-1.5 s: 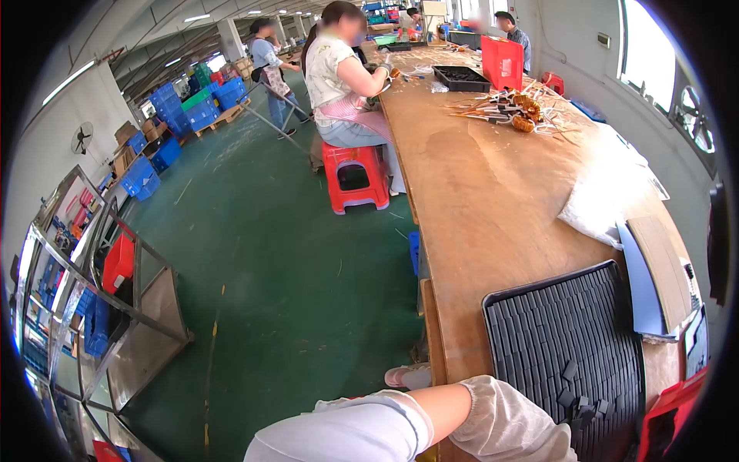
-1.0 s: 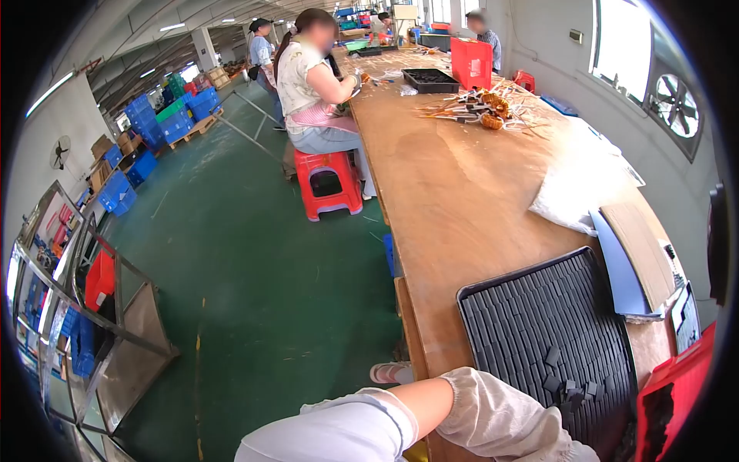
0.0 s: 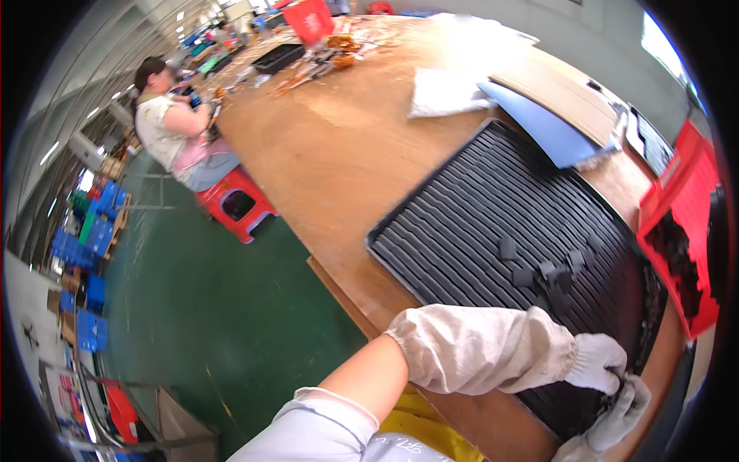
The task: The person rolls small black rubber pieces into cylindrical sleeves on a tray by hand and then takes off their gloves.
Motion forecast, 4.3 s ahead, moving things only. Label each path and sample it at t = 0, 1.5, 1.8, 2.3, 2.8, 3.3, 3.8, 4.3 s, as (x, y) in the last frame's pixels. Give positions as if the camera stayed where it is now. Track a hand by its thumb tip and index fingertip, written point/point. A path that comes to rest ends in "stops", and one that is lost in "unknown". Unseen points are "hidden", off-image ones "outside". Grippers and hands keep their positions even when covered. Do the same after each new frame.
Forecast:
small black rubber piece: (621, 378) (623, 366) (624, 353) (626, 332) hidden hidden hidden (633, 333)
left hand: (609, 388)/(610, 380) (612, 371)/(617, 359) (618, 364)/(619, 358) (627, 338)/(626, 329) (609, 360)/(626, 340) (626, 346)/(627, 351) (614, 359)/(629, 349) (628, 334)/(633, 329)
right hand: (627, 391)/(631, 381) (628, 379)/(642, 364) (612, 382)/(629, 356) (627, 326)/(630, 317) (643, 341)/(649, 319) (642, 335)/(649, 318) (645, 331)/(649, 317) (633, 342)/(635, 329)

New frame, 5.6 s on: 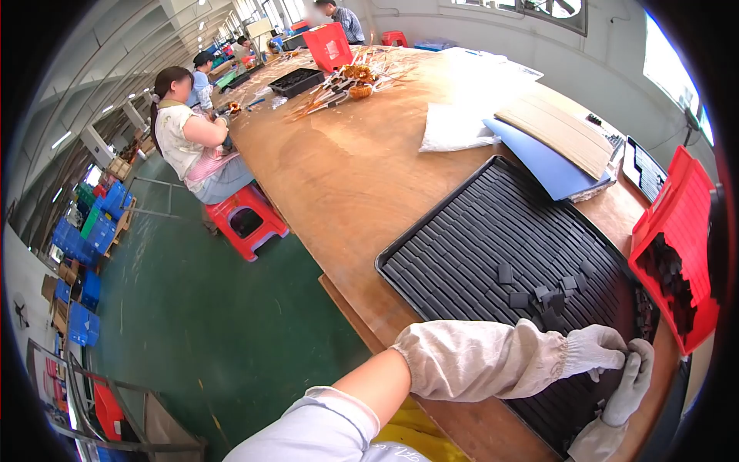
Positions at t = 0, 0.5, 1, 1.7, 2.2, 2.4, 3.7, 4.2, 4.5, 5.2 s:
small black rubber piece: hidden hidden hidden hidden hidden hidden hidden hidden (575, 290) (596, 358)
left hand: (620, 361)/(622, 356) (623, 352)/(622, 350) (608, 365)/(614, 356) (612, 288)/(621, 285) (627, 362)/(638, 346) (622, 354)/(632, 337) (537, 319)/(541, 280) (557, 323)/(573, 307) (581, 302)/(589, 286) (599, 340)/(603, 344)
right hand: (633, 356)/(632, 350) (628, 360)/(630, 352) (661, 357)/(657, 351) (660, 355)/(655, 351) (659, 356)/(656, 352) (659, 354)/(656, 349) (641, 352)/(649, 340) (630, 354)/(632, 339) (625, 356)/(625, 340) (608, 363)/(612, 357)

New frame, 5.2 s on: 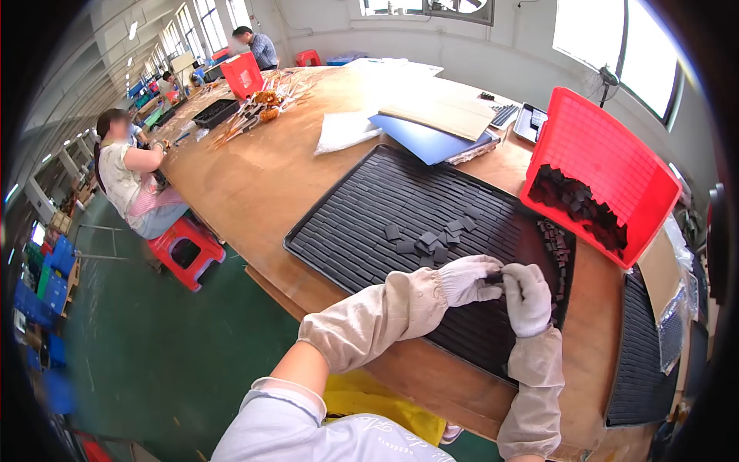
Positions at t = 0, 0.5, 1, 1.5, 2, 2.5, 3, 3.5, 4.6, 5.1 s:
small black rubber piece: (495, 277) (510, 272) (510, 275) (514, 280) (516, 268) (505, 265) (515, 277) (514, 269) stops
left hand: (495, 262)/(502, 265) (505, 260)/(507, 283) (507, 265)/(508, 276) (509, 274)/(509, 281) (505, 267)/(503, 270) (506, 272)/(505, 272) (510, 273)/(508, 279) (507, 265)/(508, 270) (507, 265)/(510, 276) (506, 265)/(507, 268)
right hand: (508, 277)/(507, 270) (524, 269)/(517, 267) (519, 272)/(518, 267) (517, 280)/(515, 274) (531, 265)/(529, 259) (515, 276)/(515, 263) (517, 281)/(512, 271) (531, 268)/(526, 260) (525, 272)/(525, 263) (526, 271)/(527, 259)

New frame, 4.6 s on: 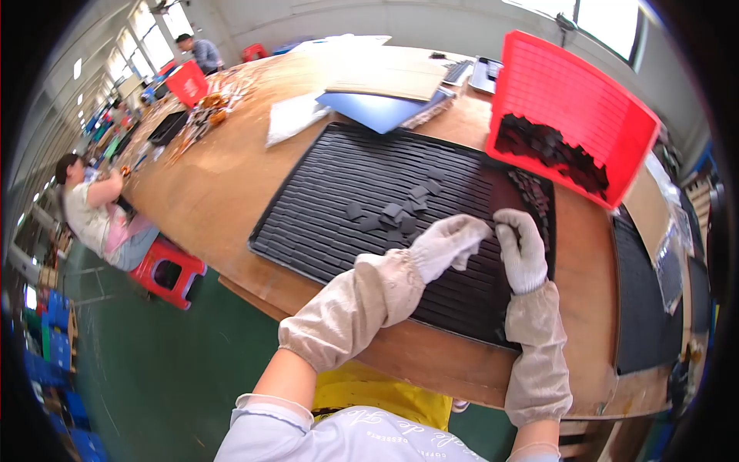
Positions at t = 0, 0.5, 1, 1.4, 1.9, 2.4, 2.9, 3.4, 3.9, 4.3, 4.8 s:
small black rubber piece: (491, 231) (488, 225) (487, 227) (491, 214) (493, 192) hidden hidden hidden hidden hidden hidden
small black rubber piece: hidden hidden hidden hidden hidden hidden hidden (496, 225) (510, 223) (510, 214) (505, 203)
left hand: (480, 226)/(486, 236) (480, 226)/(481, 229) (482, 232)/(482, 229) (490, 221)/(486, 214) (491, 215)/(496, 208) (500, 203)/(498, 210) (510, 215)/(506, 208) (495, 204)/(500, 200) (511, 224)/(511, 227) (502, 209)/(506, 214) (502, 205)/(507, 207)
right hand: (501, 229)/(500, 220) (502, 229)/(502, 215) (495, 234)/(494, 224) (546, 223)/(551, 204) (540, 220)/(538, 205) (494, 236)/(497, 225) (509, 229)/(505, 220) (506, 232)/(502, 222) (515, 230)/(512, 221) (545, 213)/(536, 207) (527, 216)/(514, 202)

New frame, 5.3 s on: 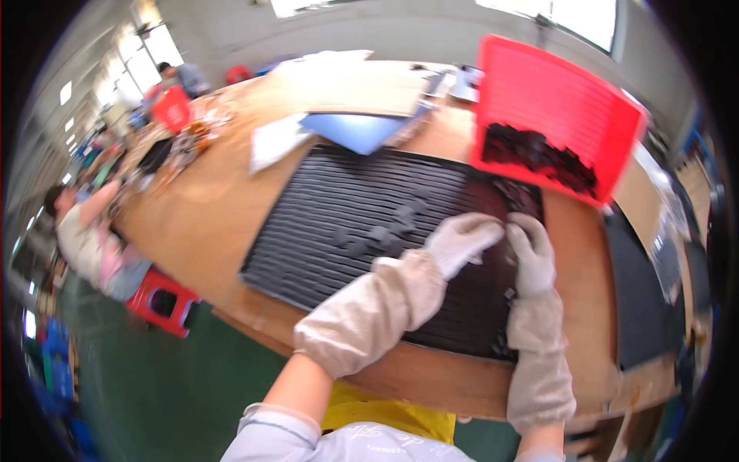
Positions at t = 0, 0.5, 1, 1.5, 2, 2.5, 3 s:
small black rubber piece: (505, 225) (504, 224) (506, 226) (505, 230) (496, 231) (493, 211) hidden
left hand: (498, 230)/(500, 228) (493, 220)/(497, 223) (497, 230)/(501, 232) (498, 236)/(498, 235) (497, 235)/(496, 233) (492, 218)/(493, 211) (482, 248)/(488, 228)
right hand: (512, 229)/(511, 220) (512, 232)/(512, 222) (517, 227)/(517, 220) (517, 227)/(518, 225) (504, 237)/(502, 231) (525, 228)/(522, 222) (523, 230)/(521, 223)

